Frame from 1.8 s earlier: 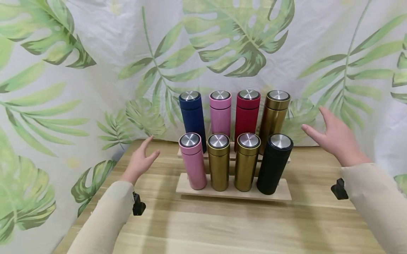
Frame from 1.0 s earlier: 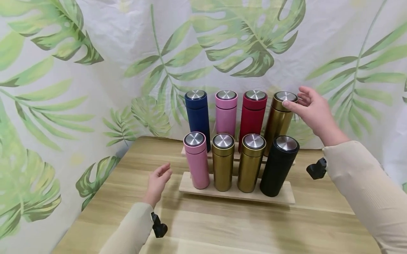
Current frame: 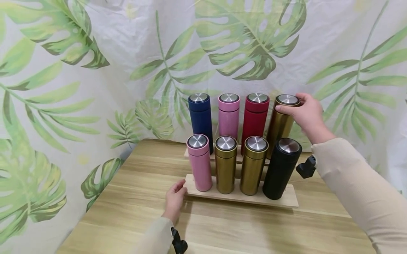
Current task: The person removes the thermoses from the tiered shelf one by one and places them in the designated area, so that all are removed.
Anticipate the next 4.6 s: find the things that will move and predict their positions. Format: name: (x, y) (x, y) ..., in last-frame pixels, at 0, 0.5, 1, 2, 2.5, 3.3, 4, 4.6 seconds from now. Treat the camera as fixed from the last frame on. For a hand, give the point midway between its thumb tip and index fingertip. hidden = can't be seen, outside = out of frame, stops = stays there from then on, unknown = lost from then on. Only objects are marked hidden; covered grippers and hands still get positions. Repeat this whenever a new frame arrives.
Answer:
gold thermos: (282, 122) (284, 120) (294, 117) (322, 126) (334, 133) (344, 147) (339, 159) (335, 161)
right hand: (278, 100) (279, 98) (289, 92) (320, 98) (329, 106) (340, 123) (341, 136) (338, 141)

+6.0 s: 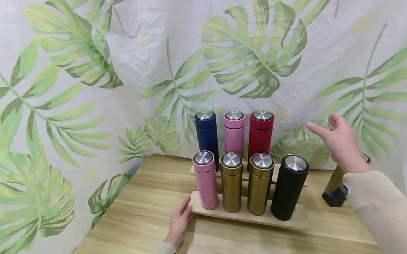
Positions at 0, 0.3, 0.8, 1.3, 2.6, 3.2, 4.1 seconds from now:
red thermos: (260, 136) (260, 136) (260, 136) (260, 137) (265, 137) (275, 137) (302, 135)
right hand: (310, 117) (291, 116) (265, 117) (256, 116) (260, 115) (270, 111) (300, 110)

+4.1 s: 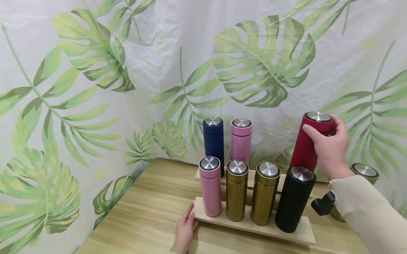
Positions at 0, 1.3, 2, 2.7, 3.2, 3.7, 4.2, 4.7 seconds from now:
red thermos: (309, 145) (351, 182) (362, 203) (362, 212) (356, 211) (352, 204) stops
right hand: (307, 120) (359, 154) (367, 179) (371, 187) (369, 189) (366, 172) (346, 138) (298, 123)

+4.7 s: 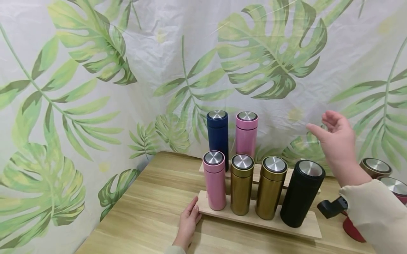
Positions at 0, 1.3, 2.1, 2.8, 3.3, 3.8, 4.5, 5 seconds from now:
pink thermos: (246, 136) (246, 136) (245, 137) (249, 137) (254, 136) (265, 136) (291, 139) (309, 138)
right hand: (308, 117) (249, 118) (239, 122) (242, 120) (248, 118) (260, 116) (288, 117) (307, 117)

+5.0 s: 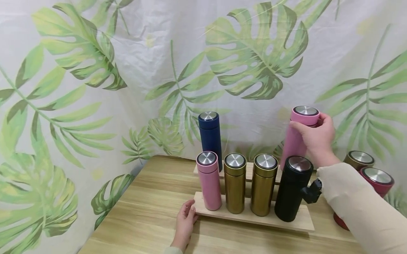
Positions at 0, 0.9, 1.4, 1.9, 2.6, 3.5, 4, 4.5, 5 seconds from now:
pink thermos: (298, 138) (329, 148) (335, 155) (333, 164) (326, 175) (320, 175) (328, 177) stops
right hand: (294, 117) (326, 123) (333, 131) (330, 141) (324, 155) (321, 158) (326, 134) (313, 102) (277, 97)

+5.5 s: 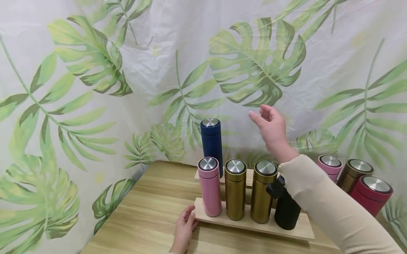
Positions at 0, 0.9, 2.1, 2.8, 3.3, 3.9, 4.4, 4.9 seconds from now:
navy blue thermos: (212, 143) (212, 143) (212, 144) (216, 145) (223, 141) (238, 136) (252, 137) (267, 134)
right hand: (247, 109) (216, 121) (206, 130) (208, 129) (216, 124) (233, 117) (248, 114) (263, 113)

